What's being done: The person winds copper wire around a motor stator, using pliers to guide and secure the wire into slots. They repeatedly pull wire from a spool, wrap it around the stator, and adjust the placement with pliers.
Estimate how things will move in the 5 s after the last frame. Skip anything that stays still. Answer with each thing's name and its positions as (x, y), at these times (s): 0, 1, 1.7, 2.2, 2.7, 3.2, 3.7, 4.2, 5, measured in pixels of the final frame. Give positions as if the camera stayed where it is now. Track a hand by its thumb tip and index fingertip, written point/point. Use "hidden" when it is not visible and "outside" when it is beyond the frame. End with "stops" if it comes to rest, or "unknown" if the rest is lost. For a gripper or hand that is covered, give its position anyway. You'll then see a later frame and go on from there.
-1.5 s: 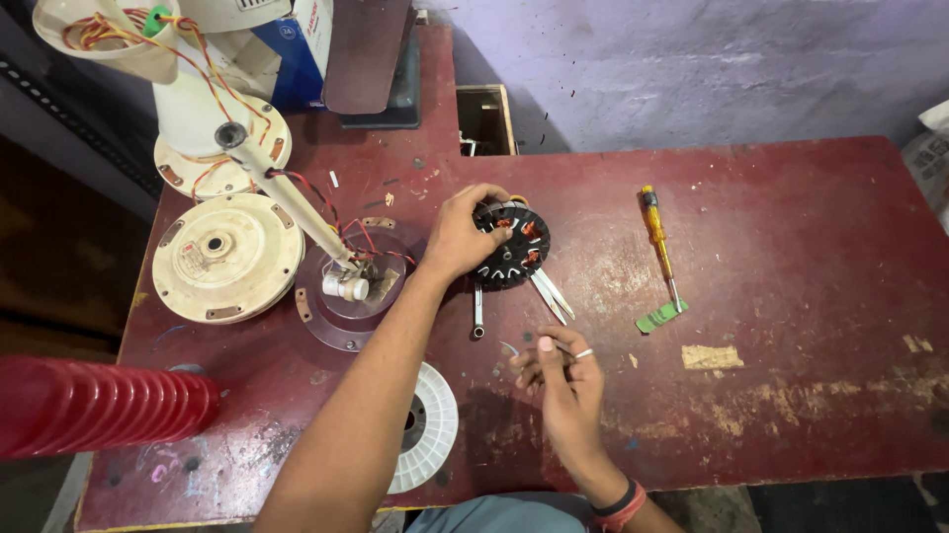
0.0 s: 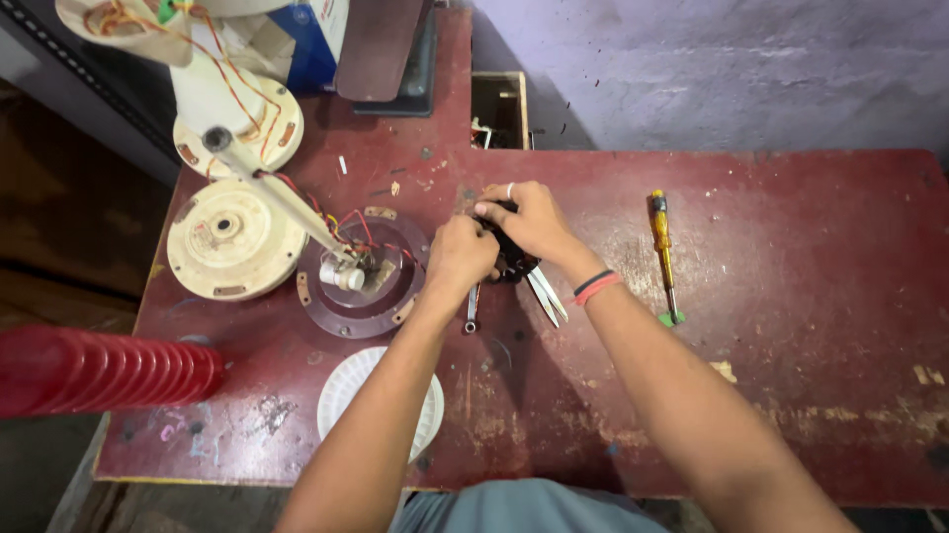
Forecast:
thin copper wire strand: hidden (513, 318) (501, 336) (491, 321) (507, 353) (507, 327) (507, 354) (510, 329) hidden
left hand: (486, 230)/(490, 248) (508, 301)/(509, 308) (488, 272)/(502, 268) (491, 364)/(510, 368) (489, 241)/(503, 245) (508, 384)/(529, 391) (489, 239)/(509, 244) (511, 404)/(527, 407) (509, 326)/(508, 322)

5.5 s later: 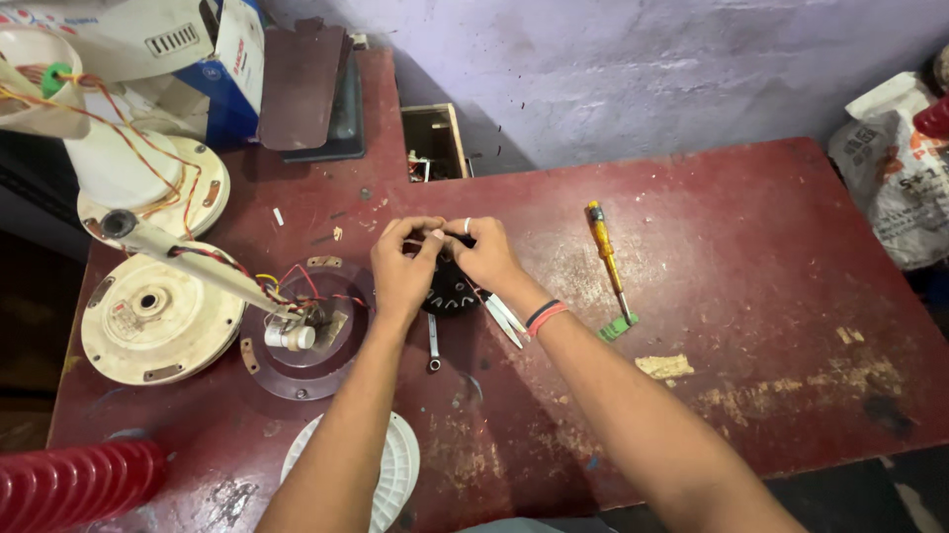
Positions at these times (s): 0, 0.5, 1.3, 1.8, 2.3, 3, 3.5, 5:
thin copper wire strand: hidden hidden hidden hidden (477, 239) (489, 261) (482, 251) hidden
left hand: (435, 238)/(437, 226) (439, 255)/(441, 231) (441, 260)/(455, 235) (436, 256)/(438, 225) (441, 262)/(451, 222) (455, 250)/(449, 227) stops
right hand: (444, 238)/(439, 228) (444, 246)/(453, 228) (466, 250)/(466, 248) (465, 221)/(467, 225) (483, 214)/(483, 217) (503, 257)/(504, 257) (497, 241)/(498, 242) (459, 264)/(451, 271)

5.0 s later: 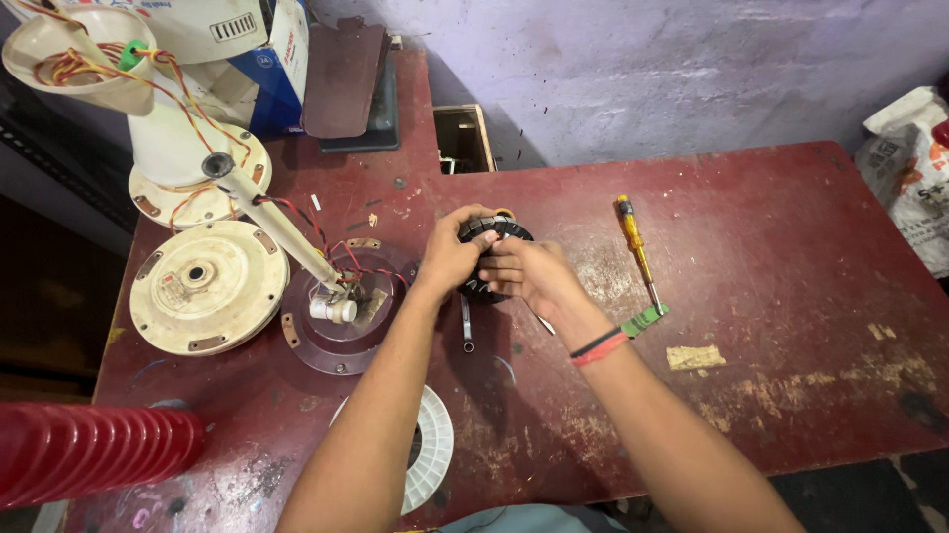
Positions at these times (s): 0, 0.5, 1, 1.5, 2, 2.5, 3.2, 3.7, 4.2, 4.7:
thin copper wire strand: hidden (504, 267) (529, 337) (507, 290) (505, 280) (529, 336) (499, 270) (532, 335) (511, 295) (537, 356)
left hand: (493, 234)/(492, 217) (492, 235)/(489, 217) (493, 237)/(490, 220) (494, 238)/(491, 219) (490, 236)/(487, 217) (493, 238)/(489, 220) (490, 237)/(488, 219) (493, 236)/(490, 220) (474, 209)/(491, 215) (473, 218)/(481, 210)
right hand: (504, 244)/(494, 251) (511, 279)/(501, 288) (584, 440)/(570, 447) (546, 304)/(527, 312) (520, 295)/(514, 309) (593, 457)/(579, 464) (515, 282)/(508, 293) (602, 465)/(589, 472) (536, 324)/(526, 329) (505, 253)/(499, 254)

